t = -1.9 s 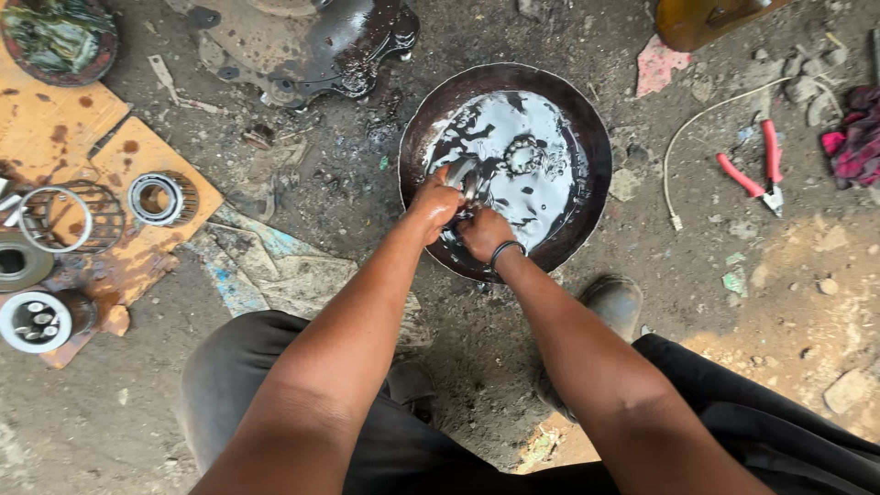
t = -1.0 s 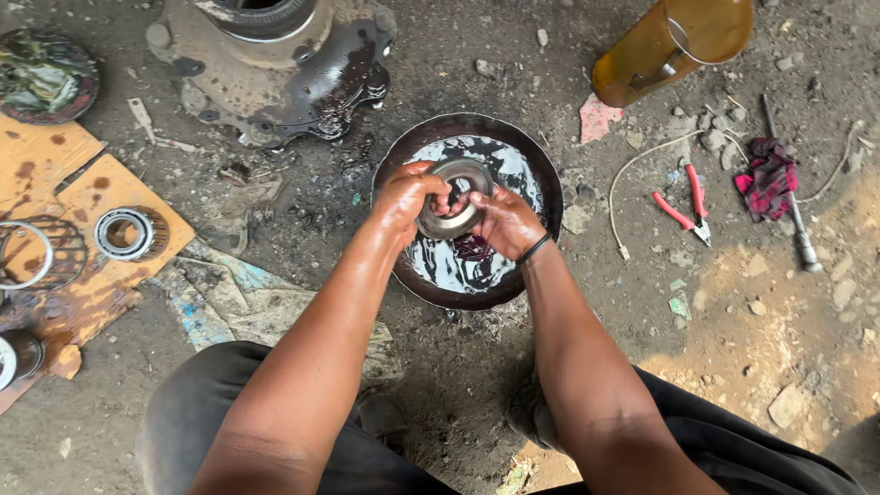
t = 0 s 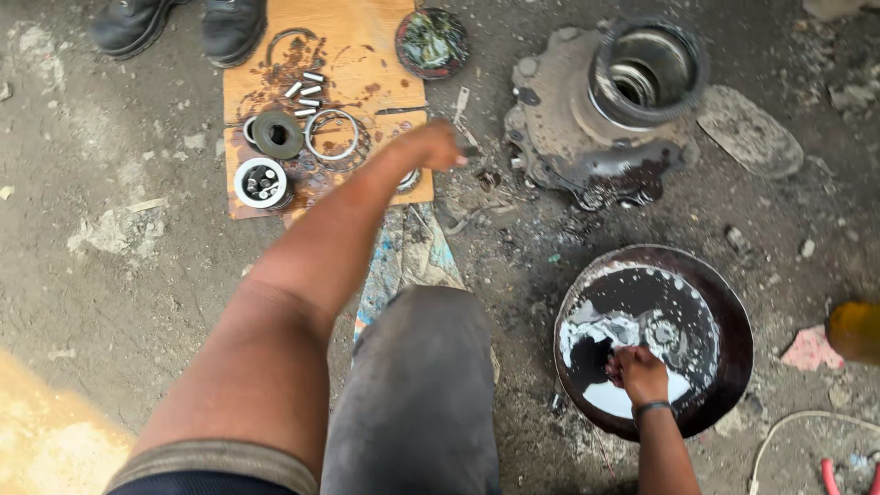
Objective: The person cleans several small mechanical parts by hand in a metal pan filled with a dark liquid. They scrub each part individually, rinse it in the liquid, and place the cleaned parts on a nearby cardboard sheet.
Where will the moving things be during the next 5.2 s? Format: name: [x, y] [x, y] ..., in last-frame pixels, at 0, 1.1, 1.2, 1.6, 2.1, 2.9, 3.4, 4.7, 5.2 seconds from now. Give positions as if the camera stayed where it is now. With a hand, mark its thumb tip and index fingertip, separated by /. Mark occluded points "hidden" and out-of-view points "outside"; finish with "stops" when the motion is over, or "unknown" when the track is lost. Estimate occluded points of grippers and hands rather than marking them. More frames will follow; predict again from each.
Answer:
small roller bearing: [664, 334] [664, 334] [664, 334] [664, 334] [664, 334] [664, 334] hidden [558, 310] [589, 318]
soaked maroon rag: [615, 366] [637, 338] [640, 339] [669, 346] hidden hidden hidden [599, 313] [577, 296]
left hand: [471, 163]/[451, 154] [494, 99]/[488, 95] [584, 124]/[577, 118] [702, 330]/[709, 309] [635, 354]/[626, 332] [607, 366]/[586, 351] [591, 373]/[587, 340] [553, 288]/[561, 296] [566, 294]/[578, 299]
right hand: [619, 350]/[616, 355] [626, 352]/[633, 368] [630, 345]/[639, 356] [662, 351]/[669, 352] [714, 313]/[731, 321] [621, 318]/[631, 313] [610, 307]/[616, 300] [601, 345]/[596, 322] [592, 314]/[594, 295]

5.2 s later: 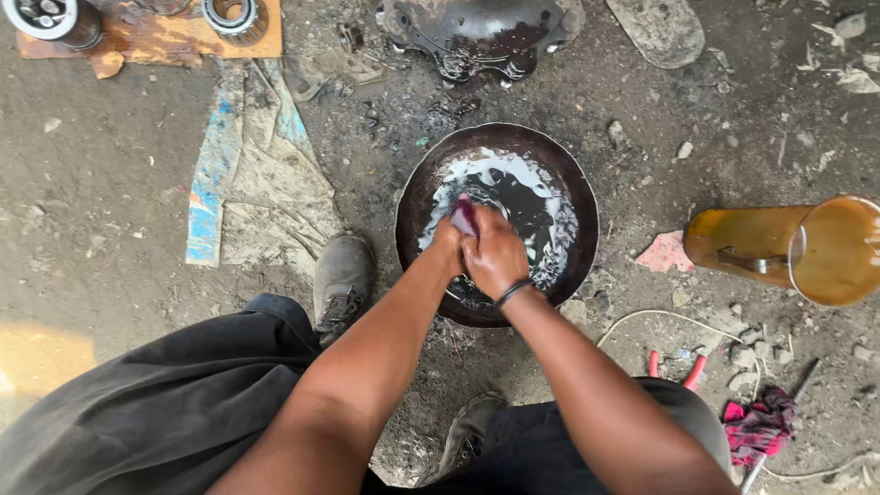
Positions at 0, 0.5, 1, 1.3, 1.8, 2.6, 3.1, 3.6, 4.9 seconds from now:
small roller bearing: [482, 238] [513, 250] [478, 224] [467, 229] [506, 251] [470, 227] [484, 236] [498, 245] [496, 248]
soaked maroon rag: [466, 214] [547, 217] [518, 228] [501, 242] [523, 226] [515, 237] [468, 217] [533, 208] [516, 213]
left hand: [468, 208]/[481, 215] [518, 228]/[523, 240] [470, 194]/[488, 216] [465, 192]/[466, 204] [511, 219]/[518, 236] [471, 192]/[483, 211] [475, 212]/[486, 218] [505, 217]/[505, 230] [500, 225]/[504, 229]
right hand: [478, 235]/[485, 216] [543, 218]/[556, 216] [511, 260]/[511, 237] [495, 252]/[497, 241] [529, 212]/[532, 220] [508, 271]/[507, 248] [485, 226]/[492, 211] [522, 225]/[541, 216] [520, 207]/[528, 208]

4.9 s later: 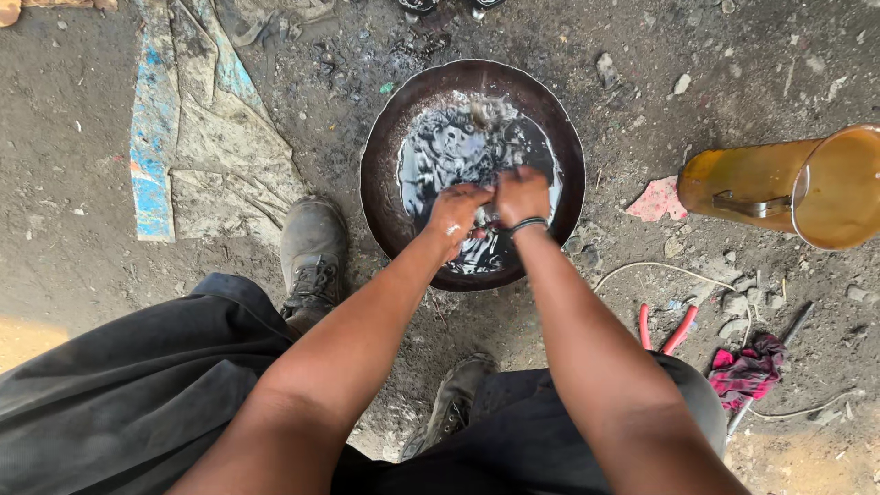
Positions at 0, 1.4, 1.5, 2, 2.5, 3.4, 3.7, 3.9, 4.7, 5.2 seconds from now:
small roller bearing: [483, 216] [492, 208] [498, 205] [463, 197] [474, 203] [468, 219] [466, 224] [473, 219] [455, 214] [452, 220]
soaked maroon rag: [503, 176] hidden hidden [495, 193] [483, 194] [450, 197] [481, 196] [488, 205] [496, 223] [499, 231]
left hand: [486, 191]/[491, 195] [492, 179]/[498, 188] [497, 181]/[502, 191] [469, 165]/[475, 176] [485, 171]/[490, 182] [449, 179]/[464, 190] [470, 199]/[481, 219] [471, 191]/[482, 210] [463, 181]/[469, 203] [466, 189]/[473, 201]
right hand: [507, 169]/[516, 170] [506, 154]/[515, 162] [507, 156]/[517, 161] [504, 209]/[507, 177] [477, 232]/[494, 217] [452, 214]/[458, 205] [486, 193]/[491, 205] [497, 188]/[498, 203] [500, 231]/[512, 219] [480, 260]/[490, 232]

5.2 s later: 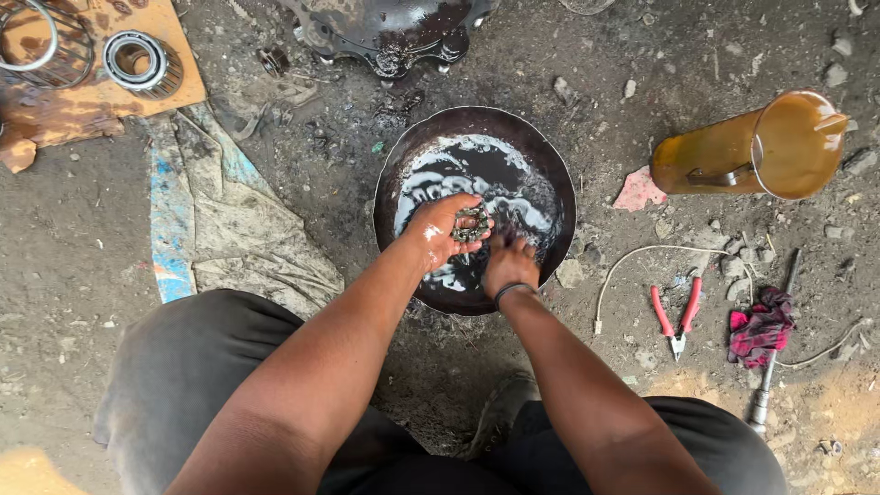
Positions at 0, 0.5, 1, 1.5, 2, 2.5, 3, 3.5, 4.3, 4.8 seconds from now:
small roller bearing: [472, 224] [472, 224] [472, 224] [569, 128] [533, 137] [506, 179] [505, 170] [559, 106] [585, 102] [572, 134]
soaked maroon rag: [506, 232] [467, 207] [479, 220] [491, 232] stops
left hand: [478, 194]/[484, 204] [453, 192]/[460, 199] [487, 225]/[472, 198] [479, 242]/[467, 205] [458, 248]/[460, 231] [464, 246]/[462, 229] [464, 249]/[462, 231] [462, 252]/[464, 230] stops
right hand: [496, 262]/[499, 235] [475, 212]/[474, 200] [485, 247]/[473, 203] [546, 144]/[566, 130] [532, 142]/[542, 127] [483, 203]/[503, 168] [511, 171]/[512, 150] [548, 108]/[558, 112] [577, 114]/[573, 116] [577, 140]/[580, 134]

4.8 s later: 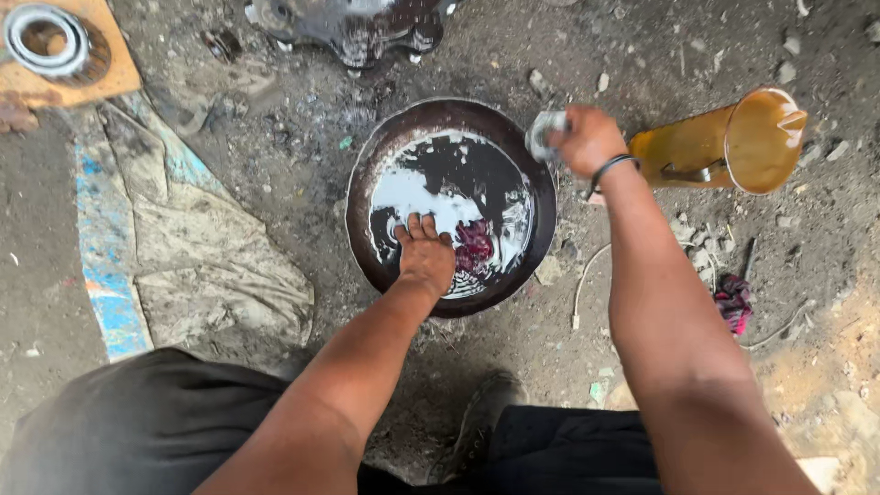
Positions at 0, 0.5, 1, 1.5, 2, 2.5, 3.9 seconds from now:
small roller bearing: [547, 135] [553, 150] [539, 134] [528, 148] [534, 157] [555, 121] [553, 144]
right hand: [552, 142]/[555, 134] [560, 149]/[572, 138] [542, 132]/[544, 116] [525, 162]/[542, 145] [539, 159]/[548, 147] [562, 114]/[569, 90] [558, 145]/[568, 137]

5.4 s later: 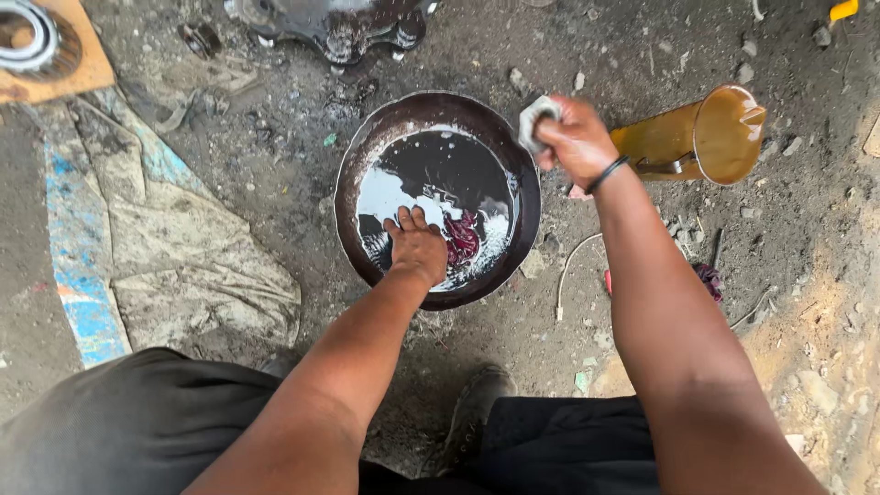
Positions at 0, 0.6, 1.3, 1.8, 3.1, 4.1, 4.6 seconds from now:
small roller bearing: [540, 124] [545, 151] [419, 197] [427, 195] hidden hidden hidden
soaked maroon rag: [461, 238] [461, 238] [461, 238] [469, 232] [477, 225] [463, 225] [456, 225]
left hand: [425, 270]/[423, 225] [441, 273]/[427, 233] [400, 158]/[427, 175] [416, 173]/[431, 167] [442, 200]/[438, 223] [503, 179]/[486, 194] [437, 171]/[428, 177]
right hand: [532, 134]/[542, 130] [541, 151]/[551, 140] [466, 214]/[465, 191] [466, 244]/[461, 225] [455, 222]/[461, 203] [483, 179]/[505, 169] [452, 224]/[453, 217]

